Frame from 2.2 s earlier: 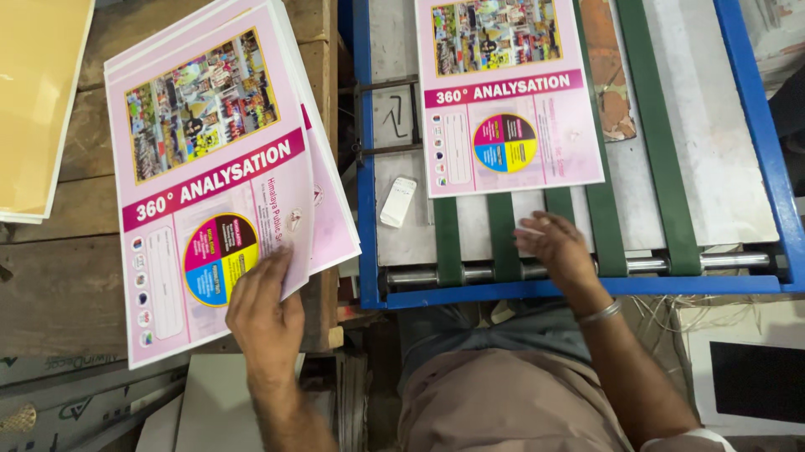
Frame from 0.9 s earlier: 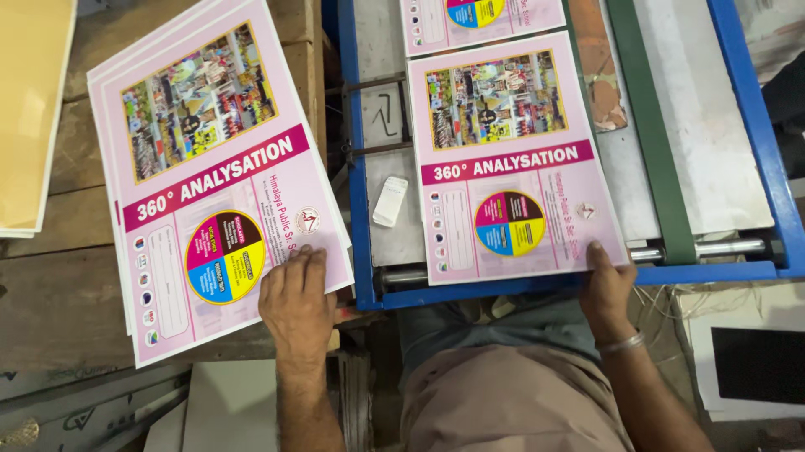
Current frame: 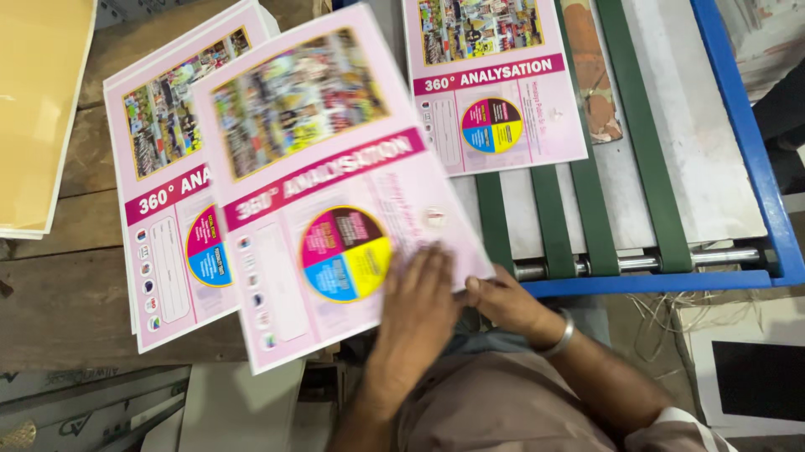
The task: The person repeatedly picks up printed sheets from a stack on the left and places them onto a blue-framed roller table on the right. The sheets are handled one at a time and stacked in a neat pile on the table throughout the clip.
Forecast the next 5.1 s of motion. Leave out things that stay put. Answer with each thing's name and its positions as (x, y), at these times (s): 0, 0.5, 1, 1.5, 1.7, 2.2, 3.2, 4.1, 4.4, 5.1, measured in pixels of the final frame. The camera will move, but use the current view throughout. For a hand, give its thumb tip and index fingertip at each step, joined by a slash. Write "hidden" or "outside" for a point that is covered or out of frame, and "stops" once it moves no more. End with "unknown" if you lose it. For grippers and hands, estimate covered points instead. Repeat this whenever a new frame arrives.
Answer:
pink printed sheet: (327, 180) (507, 133) (510, 176) (498, 110) (498, 110) (498, 110) (498, 110) hidden hidden hidden
pink printed sheet: (174, 195) (174, 195) (174, 195) (229, 172) (223, 172) (438, 132) (508, 146) (484, 35) stops
pink printed sheet: hidden hidden hidden hidden hidden (225, 168) (225, 168) (351, 143) (493, 120) (509, 152)
left hand: (455, 299)/(445, 254) (328, 264)/(313, 234) (319, 278)/(322, 255) (306, 287)/(300, 251) (282, 281)/(275, 244) (391, 282)/(366, 243) (330, 274)/(329, 246) (457, 301)/(434, 253) (331, 260)/(314, 226) (326, 270)/(326, 244)
right hand: (468, 272)/(448, 254) (599, 206)/(603, 189) (599, 260)/(601, 249) (564, 225)/(557, 224) (527, 242)/(515, 232) (553, 212)/(555, 190) (580, 222)/(586, 207) (479, 240)/(472, 219) (586, 203)/(592, 186) (588, 235)/(594, 223)

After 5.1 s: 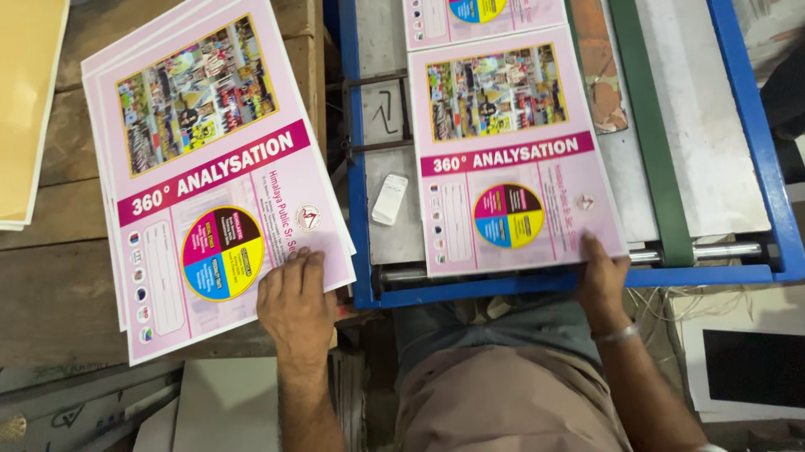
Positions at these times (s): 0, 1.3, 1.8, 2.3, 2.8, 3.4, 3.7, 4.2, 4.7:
pink printed sheet: (508, 154) (468, 25) (468, 25) (468, 25) hidden hidden hidden hidden hidden
pink printed sheet: (215, 175) (511, 141) (509, 176) (482, 14) (482, 14) (482, 14) (482, 14) (482, 14) hidden
pink printed sheet: hidden (207, 176) (207, 176) (213, 177) (334, 169) (525, 157) (513, 186) (502, 129) outside
pink printed sheet: hidden hidden hidden hidden (213, 172) (213, 172) (213, 172) (214, 178) (315, 180)
left hand: (318, 278)/(318, 252) (319, 270)/(307, 233) (313, 282)/(315, 254) (304, 294)/(302, 253) (459, 302)/(450, 259) (324, 280)/(319, 246) (316, 283)/(319, 249) (320, 294)/(316, 254) (456, 305)/(445, 258)
right hand: (588, 235)/(594, 222) (603, 213)/(615, 187) (597, 268)/(607, 248) (569, 218)/(562, 210) (466, 265)/(449, 245) (609, 242)/(613, 224) (599, 279)/(602, 264) (573, 224)/(563, 222) (463, 264)/(444, 251)

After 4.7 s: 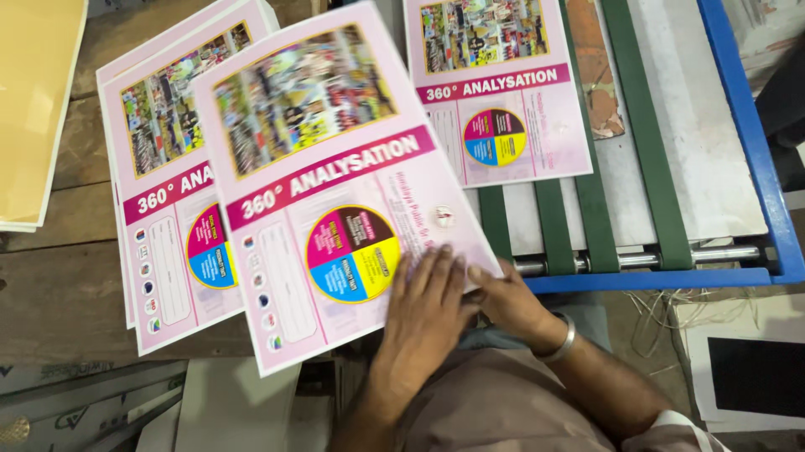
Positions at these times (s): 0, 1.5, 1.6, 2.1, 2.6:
pink printed sheet: (332, 178) (509, 123) (499, 91) stops
pink printed sheet: (174, 195) (174, 195) (229, 171) (277, 174) (503, 133)
left hand: (463, 306)/(453, 260) (338, 278)/(332, 248) (326, 281)/(317, 250) (378, 283)/(369, 239) (340, 270)/(331, 234)
right hand: (471, 267)/(451, 254) (597, 212)/(616, 204) (607, 221)/(652, 210) (489, 279)/(470, 258) (598, 214)/(600, 200)

